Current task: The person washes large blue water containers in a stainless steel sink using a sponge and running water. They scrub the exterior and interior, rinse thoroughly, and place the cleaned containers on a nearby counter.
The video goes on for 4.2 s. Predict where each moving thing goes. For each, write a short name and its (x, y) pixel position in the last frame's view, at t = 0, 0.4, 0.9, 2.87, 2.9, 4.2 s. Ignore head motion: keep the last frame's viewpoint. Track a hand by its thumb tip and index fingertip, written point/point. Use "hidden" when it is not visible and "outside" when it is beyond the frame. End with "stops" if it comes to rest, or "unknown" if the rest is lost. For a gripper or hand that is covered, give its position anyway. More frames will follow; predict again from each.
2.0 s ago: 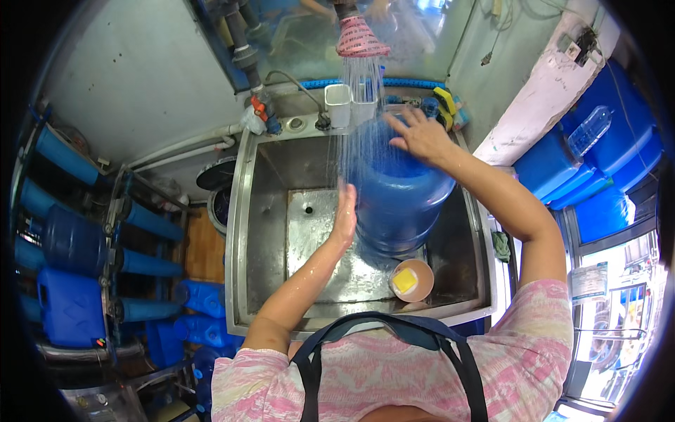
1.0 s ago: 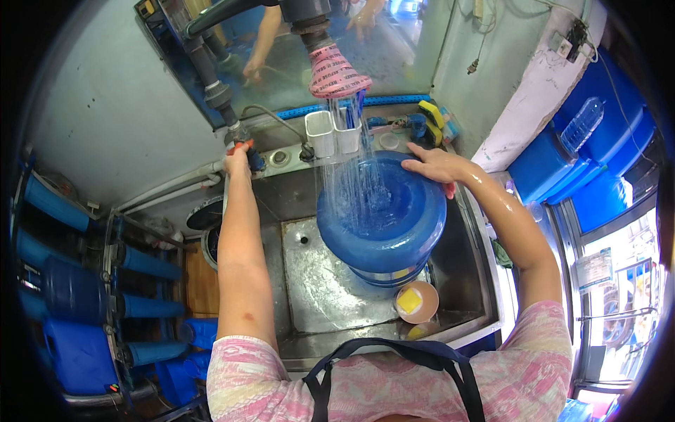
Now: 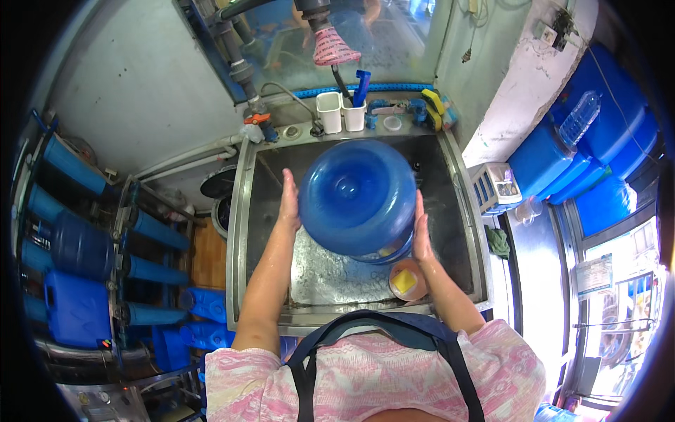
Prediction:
large blue water jug: (359, 200) (414, 224) (359, 216) (392, 241) (397, 239) (415, 220)
left hand: (285, 170)/(307, 173) (353, 260)/(358, 229) (282, 214)/(314, 210) (296, 245)/(328, 241) (303, 248)/(334, 243) (336, 208)/(362, 201)
right hand: (435, 211)/(419, 191) (475, 206)/(445, 198) (436, 214)/(417, 194) (446, 210)/(425, 203) (451, 210)/(430, 204) (484, 221)/(457, 208)

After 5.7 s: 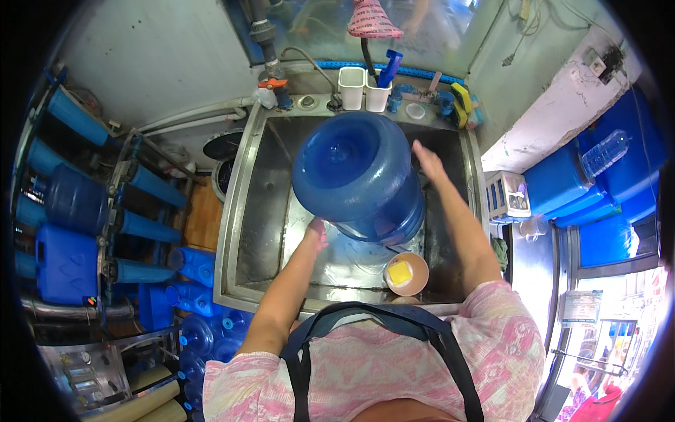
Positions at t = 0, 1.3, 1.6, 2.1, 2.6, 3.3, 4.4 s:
large blue water jug: (359, 177) (391, 210) (365, 210) (376, 234) (497, 299) (525, 394) (547, 390)
left hand: (322, 210)/(326, 220) (308, 209)/(329, 205) (291, 205)/(320, 202) (308, 202)/(335, 201) (389, 192)/(413, 181) (478, 386)/(513, 337) (468, 349)/(485, 332)
right hand: (414, 142)/(414, 148) (448, 221)/(423, 214) (435, 222)/(415, 210) (451, 249)/(430, 226) (523, 276)/(504, 248) (547, 394)/(543, 376) (519, 368)/(524, 368)

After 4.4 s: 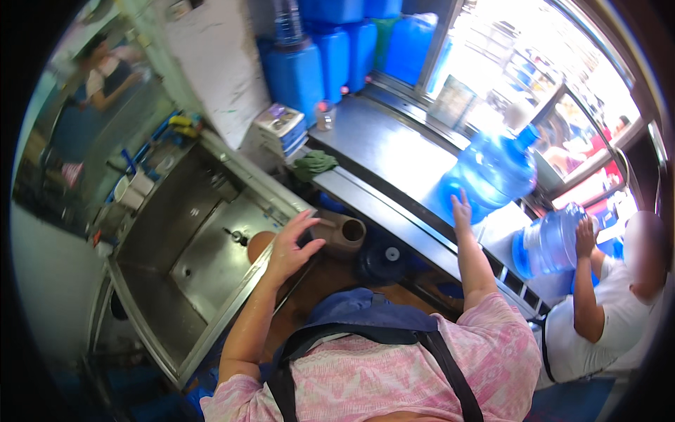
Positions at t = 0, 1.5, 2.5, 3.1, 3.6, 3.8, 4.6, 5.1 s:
small translucent white jug cap: hidden (173, 182) (177, 246) (178, 249) (168, 247) (167, 233) hidden hidden
metal valve lever: (147, 141) (147, 141) (147, 141) (147, 141) (147, 141) (147, 141) (154, 146) (159, 149)
left hand: (322, 243)/(316, 219) (111, 236)/(106, 233) (165, 240)/(183, 234) (143, 229)/(144, 232) (98, 240)/(109, 241) (97, 233)/(106, 240) (168, 137)/(162, 132) (150, 151)/(151, 155)
right hand: (451, 195)/(459, 191) (179, 189)/(175, 184) (182, 254)/(184, 250) (171, 238)/(167, 245) (163, 228)/(161, 238) (161, 231)/(160, 228) (236, 236)/(237, 233) (238, 239)/(238, 237)

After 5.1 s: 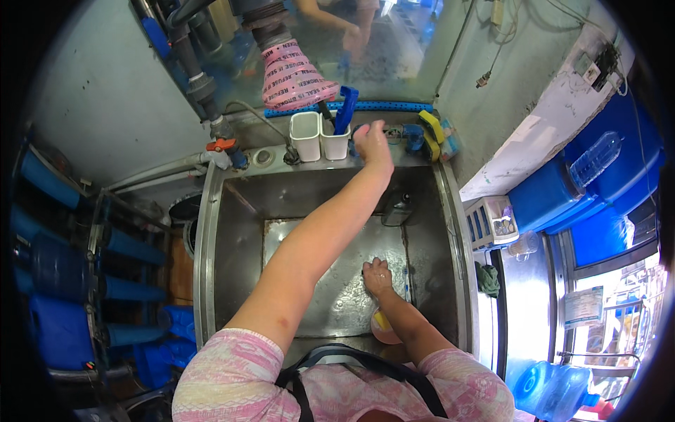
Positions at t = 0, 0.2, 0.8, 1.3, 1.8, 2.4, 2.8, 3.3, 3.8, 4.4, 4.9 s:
small translucent white jug cap: hidden hidden hidden (476, 316) (501, 379) hidden hidden hidden hidden hidden hidden
metal valve lever: (392, 133) (402, 124) (399, 118) stops
left hand: (378, 122)/(369, 121) (440, 129)/(432, 113) (327, 317)/(320, 305) (321, 320)/(319, 307) (360, 331)/(350, 318) (364, 333)/(348, 328) (366, 355)/(352, 343) (243, 398)/(234, 396) (245, 387)/(246, 387) outside outside
right hand: (369, 272)/(370, 269) (369, 273)/(370, 268) (372, 304)/(370, 289) (468, 323)/(484, 305) (501, 377)/(508, 384) (524, 350)/(536, 354) (400, 351)/(408, 326) (261, 380)/(245, 353) (192, 355)/(184, 340) (202, 350)/(189, 328) (264, 338)/(270, 302)

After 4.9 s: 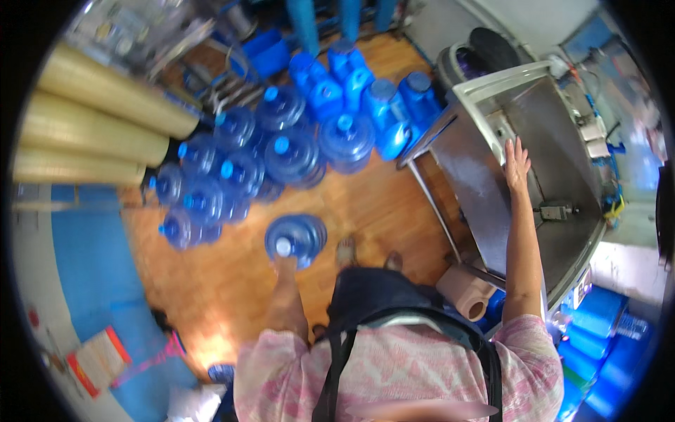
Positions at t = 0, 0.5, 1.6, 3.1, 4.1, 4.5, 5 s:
large blue water jug with white cap: (295, 239) (297, 241) (475, 2) (535, 173) (528, 175) (535, 173) (534, 179)
yellow sponge: hidden hidden hidden (505, 255) (578, 164) (570, 179) (558, 147)
left hand: (290, 256)/(272, 248) (300, 249)/(283, 239) unknown
right hand: (507, 141)/(518, 138) (522, 148)/(537, 155) (500, 144)/(524, 141) (501, 256)/(493, 255) (576, 157)/(577, 156) (564, 177)/(568, 175) (542, 138)/(546, 137)

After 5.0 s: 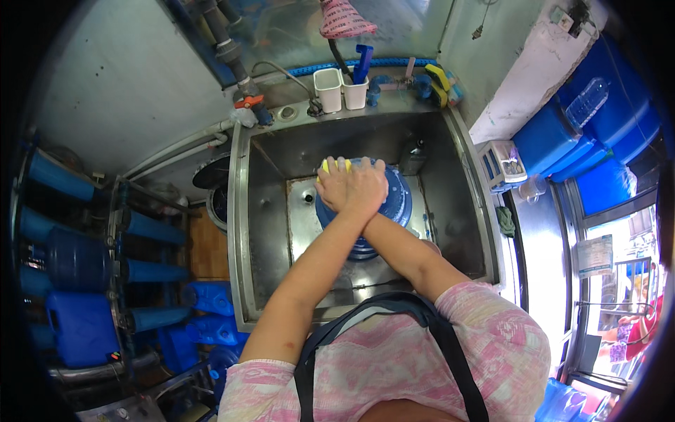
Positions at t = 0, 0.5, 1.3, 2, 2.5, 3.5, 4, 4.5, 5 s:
large blue water jug with white cap: (363, 207) (367, 209) (345, 214) (337, 210) (339, 187) (328, 205) (324, 239) stops
yellow sponge: (334, 167) (383, 164) (333, 229) (372, 198) (335, 208) (337, 201) (348, 192) (355, 191) (353, 182)
left hand: (383, 179)/(379, 171) (395, 216)/(400, 213) (371, 189)/(364, 180) (368, 164)/(365, 156) (374, 181)/(374, 170) (317, 224)/(309, 218) (286, 288)/(278, 264) (291, 290)/(280, 279) (294, 299)/(286, 293)
right hand: (316, 196)/(318, 184) (379, 164)/(372, 163) (341, 242)/(333, 226) (369, 213)/(366, 202) (345, 216)/(336, 203) (339, 211)/(338, 201) (334, 196)/(331, 193) (343, 198)/(339, 192) (340, 190)/(339, 189)

